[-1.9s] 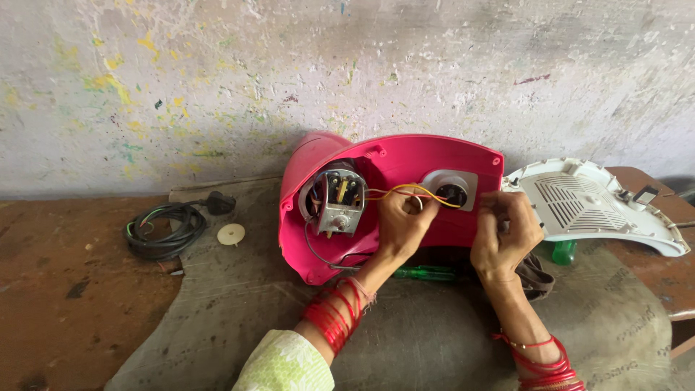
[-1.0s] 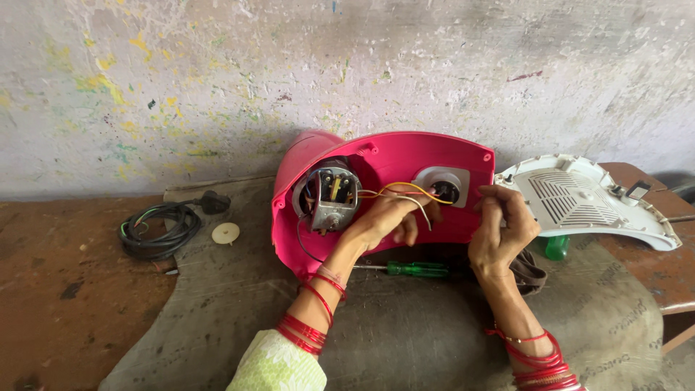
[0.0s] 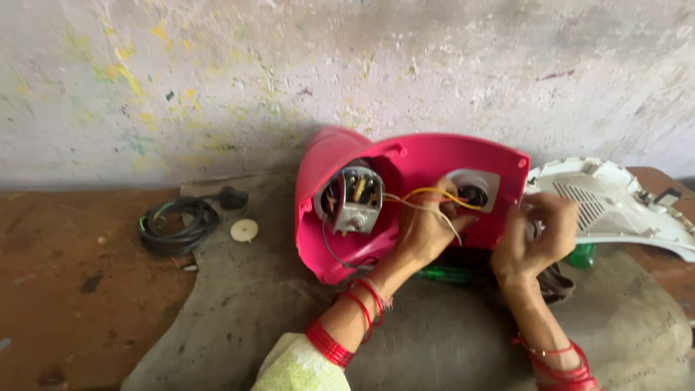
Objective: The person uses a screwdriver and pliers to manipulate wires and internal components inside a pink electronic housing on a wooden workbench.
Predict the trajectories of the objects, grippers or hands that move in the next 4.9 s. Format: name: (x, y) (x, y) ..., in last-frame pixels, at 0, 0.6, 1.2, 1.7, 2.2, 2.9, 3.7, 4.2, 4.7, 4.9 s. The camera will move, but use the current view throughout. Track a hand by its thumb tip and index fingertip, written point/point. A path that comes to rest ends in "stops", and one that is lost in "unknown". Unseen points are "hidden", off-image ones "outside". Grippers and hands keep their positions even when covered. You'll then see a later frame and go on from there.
red-handled pliers: hidden hidden hidden hidden hidden (579, 183) (518, 268) (515, 266) (511, 260) (509, 258)
dark brown cloth: (548, 282) (548, 282) (553, 271) (596, 251) (590, 252) stops
left hand: (473, 219)/(455, 202) (476, 229)/(462, 200) (486, 227)/(468, 197) (482, 227)/(466, 199) (486, 230)/(464, 200) (481, 230)/(466, 196) (477, 228)/(466, 196) (476, 228)/(467, 193) (474, 228)/(467, 192) (475, 227)/(476, 183)
right hand: (519, 203)/(521, 198) (496, 211)/(491, 205) (523, 197)/(522, 197) (532, 194)/(535, 178) (503, 204)/(512, 202) (586, 171)/(567, 163) (507, 276)/(513, 300) (505, 276)/(506, 296) (498, 271)/(500, 285) (498, 271)/(501, 285)

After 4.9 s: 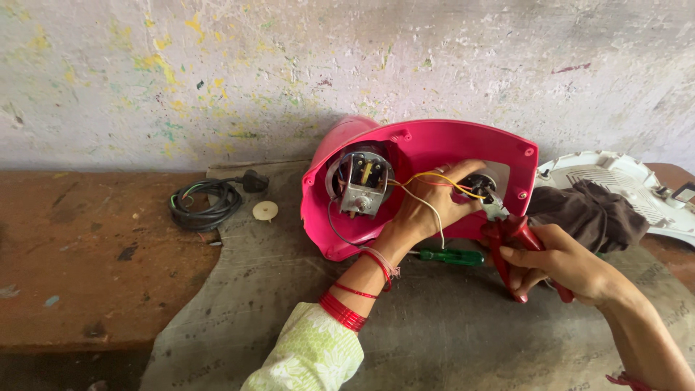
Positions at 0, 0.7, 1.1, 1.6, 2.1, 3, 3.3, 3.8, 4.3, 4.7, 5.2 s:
pink plastic appliance housing: (415, 180) (417, 180) (417, 181) (422, 182) (423, 190) (414, 195) (365, 177) (351, 176) stops
red-handled pliers: (513, 234) (510, 236) (482, 247) (466, 235) (497, 227) (513, 214) (456, 179) (479, 174) (458, 191) (456, 193) (454, 196)
left hand: (480, 204)/(481, 161) (479, 203)/(485, 166) (486, 208)/(485, 165) (463, 221)/(482, 170) (390, 252)/(381, 247) (317, 204)/(315, 198) (271, 204)/(273, 196) (353, 229)/(357, 215) (421, 191)/(397, 146) (419, 185)/(405, 156) (443, 186)/(441, 190)
right hand: (501, 245)/(505, 260) (502, 245)/(503, 260) (478, 261)/(479, 269) (458, 248)/(456, 254) (479, 242)/(477, 242) (491, 217)/(494, 216) (442, 190)/(445, 189) (461, 180)/(459, 175) (459, 201)/(465, 211) (456, 206)/(461, 215) (456, 209)/(458, 214)

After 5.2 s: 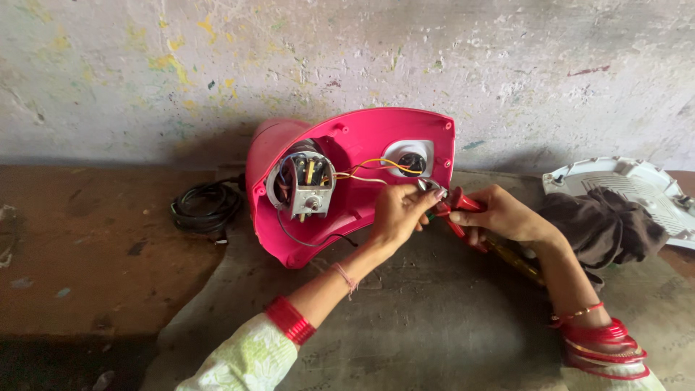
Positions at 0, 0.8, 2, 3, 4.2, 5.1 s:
red-handled pliers: (453, 204) (452, 199) (447, 195) stops
left hand: (440, 193)/(439, 198) (437, 186)/(436, 188) (431, 183)/(428, 183) (411, 185)/(397, 141) (414, 179)/(415, 146) (414, 181)/(416, 148)
right hand: (453, 218)/(457, 223) (441, 215)/(459, 202) (435, 220)/(464, 213) (429, 221)/(454, 193) (435, 217)/(452, 199) (426, 217)/(454, 197)

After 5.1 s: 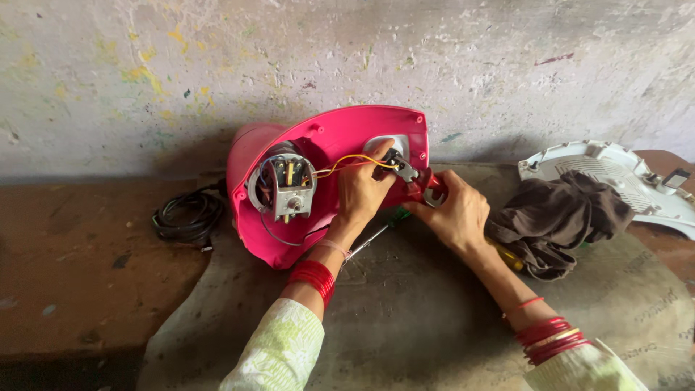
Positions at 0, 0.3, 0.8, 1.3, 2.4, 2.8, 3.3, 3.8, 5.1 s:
red-handled pliers: (421, 185) (423, 190) (420, 193) (422, 191) (426, 196) (426, 198) (428, 198) (453, 219) (441, 186)
left hand: (393, 171)/(392, 139) (393, 171)/(389, 139) (395, 175)/(390, 137) (395, 177)/(393, 139) (394, 177)/(394, 142) (395, 178)/(395, 143) (396, 178)/(396, 143) (407, 176)/(396, 144) (397, 162)/(394, 153)
right hand: (406, 205)/(432, 184) (415, 208)/(423, 197) (443, 236)/(411, 221) (426, 216)/(414, 212) (439, 232)/(414, 223) (440, 236)/(413, 220) (435, 234)/(407, 217) (459, 237)/(444, 230) (434, 192)/(444, 157)

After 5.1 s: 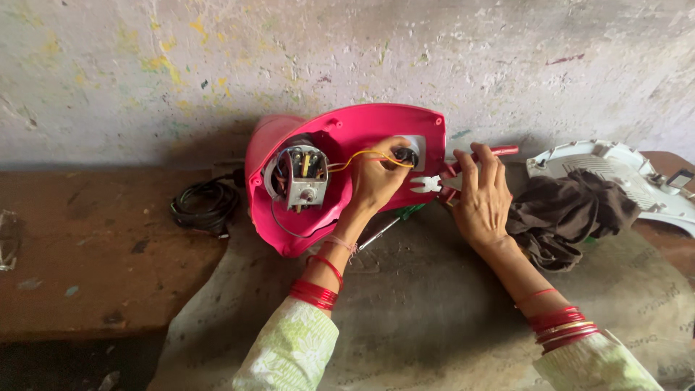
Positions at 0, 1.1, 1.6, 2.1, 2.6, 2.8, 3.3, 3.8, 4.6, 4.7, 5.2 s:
red-handled pliers: (455, 180) (451, 178) (442, 180) (453, 192) (460, 190) (448, 184) (437, 175) (460, 176) (453, 176) (450, 179) (455, 171)
left hand: (412, 156)/(409, 147) (423, 180)/(422, 190) (413, 178)/(405, 196) (422, 189)/(407, 202) (449, 199)/(458, 178) (442, 170)/(449, 172) (423, 152)/(434, 162) (442, 190)/(444, 185) (417, 185)/(416, 193) (416, 184)/(415, 193) (421, 182)/(407, 200)
right hand: (448, 186)/(460, 151) (445, 185)/(459, 145) (448, 177)/(476, 150) (459, 181)/(464, 168) (466, 181)/(469, 180) (457, 186)/(466, 169) (433, 195)/(453, 149) (452, 187)/(464, 161) (456, 190)/(466, 148) (457, 190)/(467, 150) (454, 183)/(472, 146)

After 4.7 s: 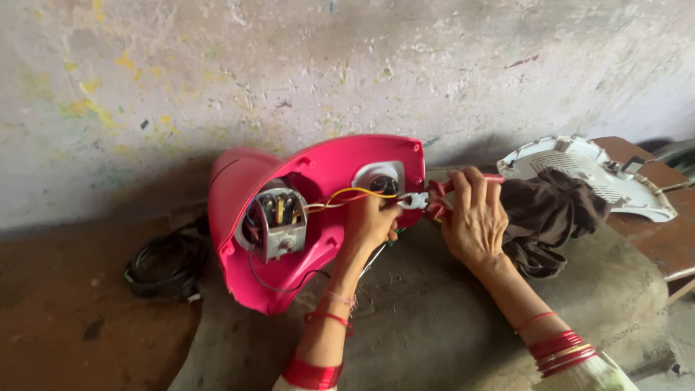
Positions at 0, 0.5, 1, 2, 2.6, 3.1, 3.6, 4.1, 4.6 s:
red-handled pliers: (439, 199) (442, 191) (443, 190) (444, 194) (438, 206) (433, 214) (413, 259) stops
left hand: (403, 205)/(401, 213) (410, 205)/(397, 225) (410, 210)/(396, 231) (408, 212)/(399, 228) (421, 218)/(419, 221) (415, 221)/(411, 229) (393, 240)/(391, 238) (383, 203)/(372, 198) (390, 196)/(392, 166)
right hand: (448, 210)/(456, 170) (445, 204)/(462, 167) (449, 210)/(463, 168) (449, 210)/(461, 167) (439, 218)/(452, 179) (434, 232)/(452, 188) (419, 264)/(431, 231) (406, 188)/(402, 196) (403, 180)/(399, 189)

